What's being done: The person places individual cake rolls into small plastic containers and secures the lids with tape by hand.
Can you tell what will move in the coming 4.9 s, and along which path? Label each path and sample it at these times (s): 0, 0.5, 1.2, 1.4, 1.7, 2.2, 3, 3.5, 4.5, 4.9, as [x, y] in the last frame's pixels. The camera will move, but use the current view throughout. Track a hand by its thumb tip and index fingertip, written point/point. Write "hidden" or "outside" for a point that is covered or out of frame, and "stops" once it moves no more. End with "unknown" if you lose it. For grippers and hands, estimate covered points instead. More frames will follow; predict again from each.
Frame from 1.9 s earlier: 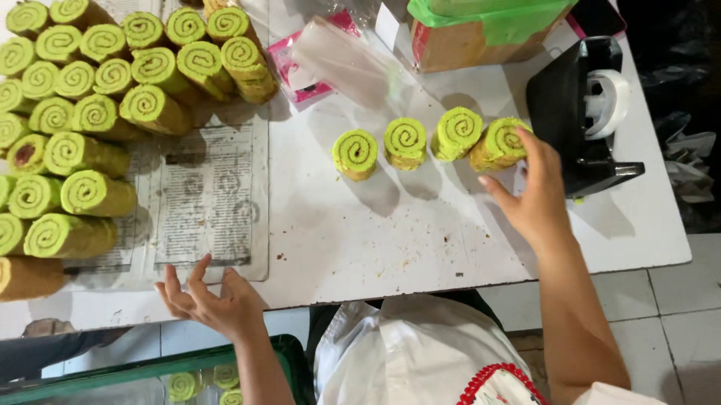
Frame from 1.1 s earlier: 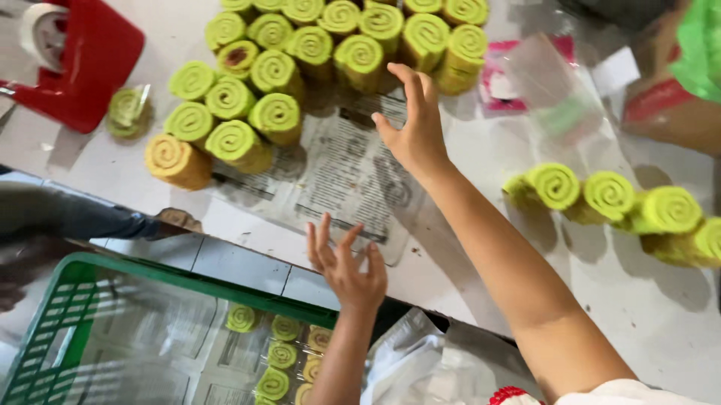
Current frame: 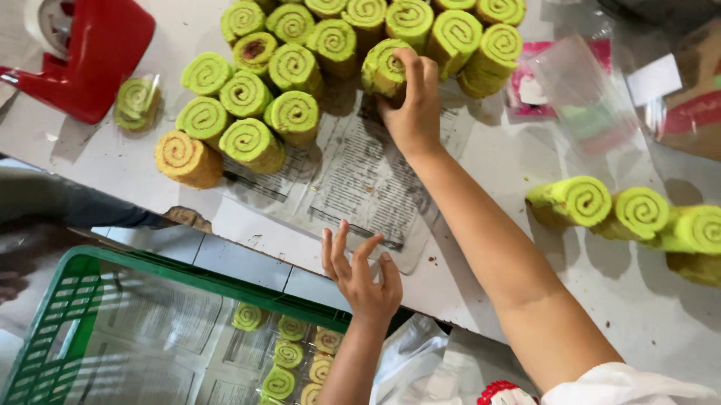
tall green cake roll: [389, 70] [489, 160] [485, 170] stops
green cake roll slice: outside outside outside outside outside outside outside outside outside [671, 349]
clear plastic wrapper: hidden hidden hidden hidden hidden [582, 111] [558, 253] [572, 342] [538, 342] [542, 345]
left hand: [379, 251]/[380, 238] [383, 252]/[379, 235] [522, 393]/[552, 328] [494, 318]/[486, 237] [528, 322]/[527, 281] [507, 278]/[508, 251] [483, 322]/[508, 270] [518, 363]/[550, 325] [517, 322]/[538, 301] [532, 324]/[551, 300]
right hand: [380, 94]/[393, 56] [468, 185]/[508, 150] [602, 294]/[492, 284] outside/[717, 233] [598, 126]/[603, 121] [584, 125]/[584, 143] [576, 264]/[566, 259] [605, 364]/[628, 276] [702, 263]/outside [627, 368]/[692, 319]

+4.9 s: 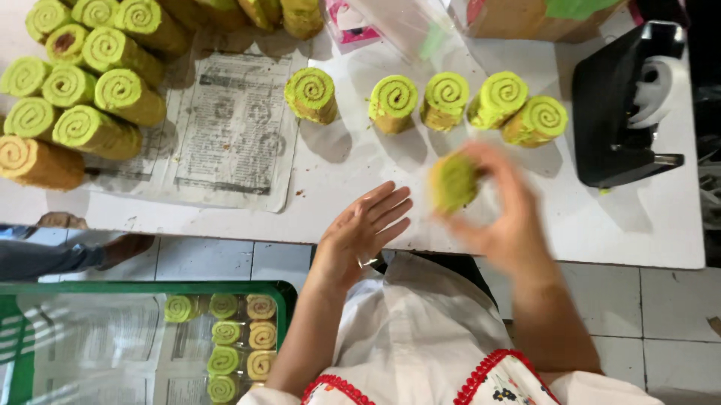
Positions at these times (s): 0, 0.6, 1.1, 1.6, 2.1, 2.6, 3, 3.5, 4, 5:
green cake roll slice: [453, 182] [386, 211] [378, 213] [371, 215] [373, 219] [372, 214] [369, 215] [383, 208] [387, 203] [467, 193]
clear plastic wrapper: [385, 225] [386, 215] [381, 223] [378, 217] [385, 216] [380, 216] [378, 220] [386, 210] [391, 209] [463, 194]
left hand: [362, 206]/[392, 187] [353, 222]/[378, 185] [371, 215]/[379, 187] [365, 208]/[373, 193] [377, 213]/[379, 198] [385, 214]/[382, 200] [383, 217]/[381, 202] [380, 218]/[368, 189] [381, 220]/[348, 183] [458, 206]/[438, 168]
right hand: [437, 214]/[466, 153] [376, 237]/[400, 178] [374, 241]/[396, 175] [382, 213]/[396, 200] [426, 190]/[425, 204] [380, 228]/[406, 237] [411, 254]/[402, 238] [402, 214]/[402, 202] [404, 210]/[410, 204] [641, 151]/[643, 154]

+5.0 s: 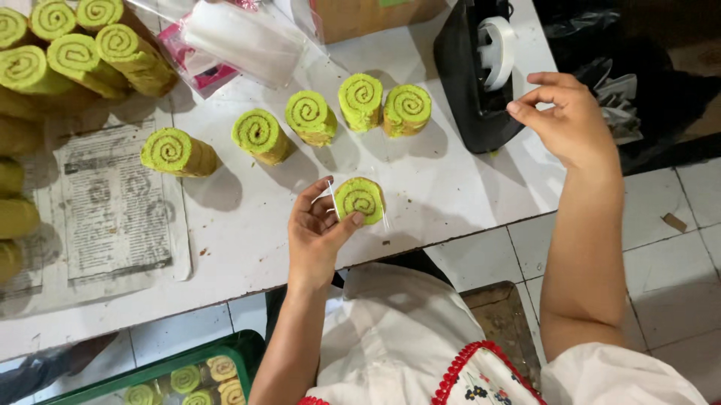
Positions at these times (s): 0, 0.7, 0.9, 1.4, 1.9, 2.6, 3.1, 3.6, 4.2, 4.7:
green cake roll slice: [359, 201] [346, 210] [346, 216] [329, 222] [322, 218] [281, 206] stops
green cake roll slice: [409, 106] [409, 106] [409, 106] [409, 106] [409, 106] [409, 106] [409, 106] [409, 106] [415, 97] [326, 233]
clear plastic wrapper: [359, 201] [345, 213] [345, 216] [328, 225] [323, 224] [279, 206] stops
clear plastic wrapper: hidden hidden hidden hidden hidden hidden [235, 53] [324, 227] [327, 224] [318, 243]
left hand: [358, 216]/[331, 182] [344, 226]/[314, 191] [345, 233]/[312, 197] [329, 241]/[295, 204] [321, 245]/[283, 207] [228, 228]/[222, 210] [191, 226]/[212, 202] [254, 261]/[296, 201] [265, 256]/[304, 221] [267, 254]/[308, 205]
right hand: [511, 107]/[515, 108] [526, 149]/[527, 147] [448, 185]/[448, 169] [331, 233]/[329, 165] [336, 226]/[322, 172] [275, 91]/[263, 62] [252, 70]/[228, 61] [339, 232]/[320, 188] [413, 116]/[420, 64] [342, 254]/[324, 199]

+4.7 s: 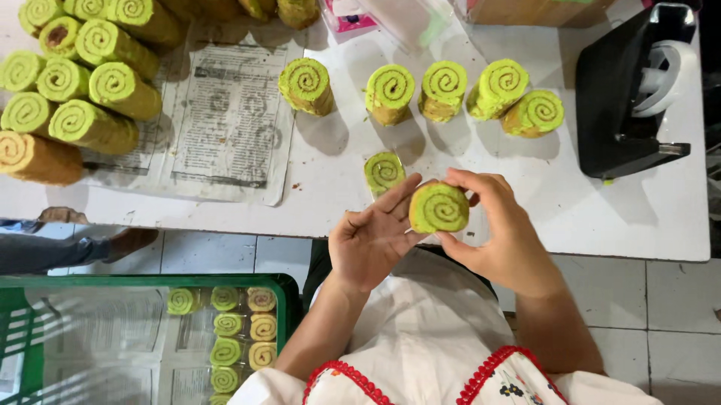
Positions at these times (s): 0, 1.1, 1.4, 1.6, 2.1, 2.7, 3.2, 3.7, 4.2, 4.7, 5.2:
green cake roll slice: [439, 208] [405, 208] [402, 207] [407, 207] [403, 205] [418, 203] [435, 195] [456, 195] [445, 192] [450, 195] [439, 196]
clear plastic wrapper: [419, 216] [404, 209] [413, 209] [411, 207] [406, 208] [419, 205] [435, 194] [455, 197] [444, 194] [449, 195] [439, 199]
left hand: [370, 211]/[417, 178] [396, 210]/[395, 186] [399, 208]/[391, 183] [411, 212]/[399, 187] [407, 215]/[395, 183] [403, 217]/[384, 177] [429, 208]/[401, 166] [451, 204]/[431, 165] [441, 201]/[419, 163] [442, 207]/[418, 163] [429, 217]/[404, 165]
right hand: [440, 234]/[449, 175] [464, 198]/[498, 145] [449, 197]/[458, 225] [421, 215]/[433, 238] [406, 236]/[416, 228] [426, 211]/[431, 208] [443, 209]/[450, 203] [651, 139]/[640, 144] [632, 177]/[640, 178] [554, 210]/[584, 154] [438, 208]/[486, 121]

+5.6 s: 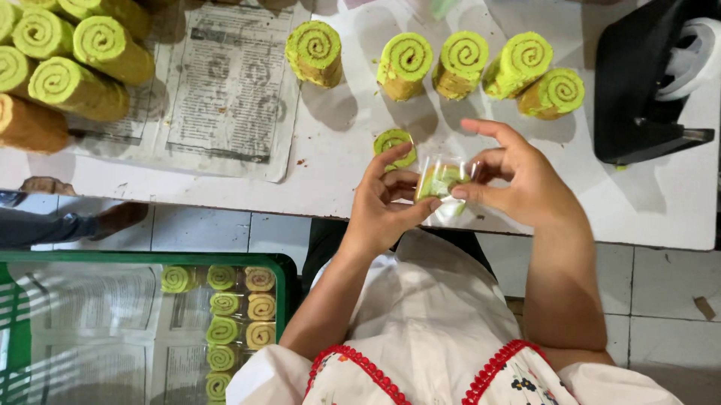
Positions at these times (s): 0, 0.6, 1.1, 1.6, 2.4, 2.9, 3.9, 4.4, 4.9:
green cake roll slice: [443, 185] [394, 151] stops
green cake roll slice: [561, 90] [561, 90] [561, 90] [561, 90] [561, 90] [561, 90] [562, 96] [574, 105] [438, 186]
clear plastic wrapper: [444, 189] [394, 151] stops
clear plastic wrapper: hidden hidden outside outside [440, 222] [426, 212] [408, 185] [407, 185] [403, 210]
left hand: [433, 204]/[406, 146] [356, 169]/[349, 147] [418, 187]/[411, 161] [339, 149]/[365, 140] [414, 219]/[407, 202] [360, 221]/[396, 162] [396, 198]/[415, 164] [395, 194]/[413, 157] [344, 176]/[416, 174]
right hand: [454, 203]/[464, 124] [429, 98]/[440, 71] [432, 19]/outside [452, 15]/outside [506, 239]/[493, 163] [460, 202]/[461, 192] [550, 105]/[604, 65] [549, 125]/[612, 70] [426, 219]/[461, 142]

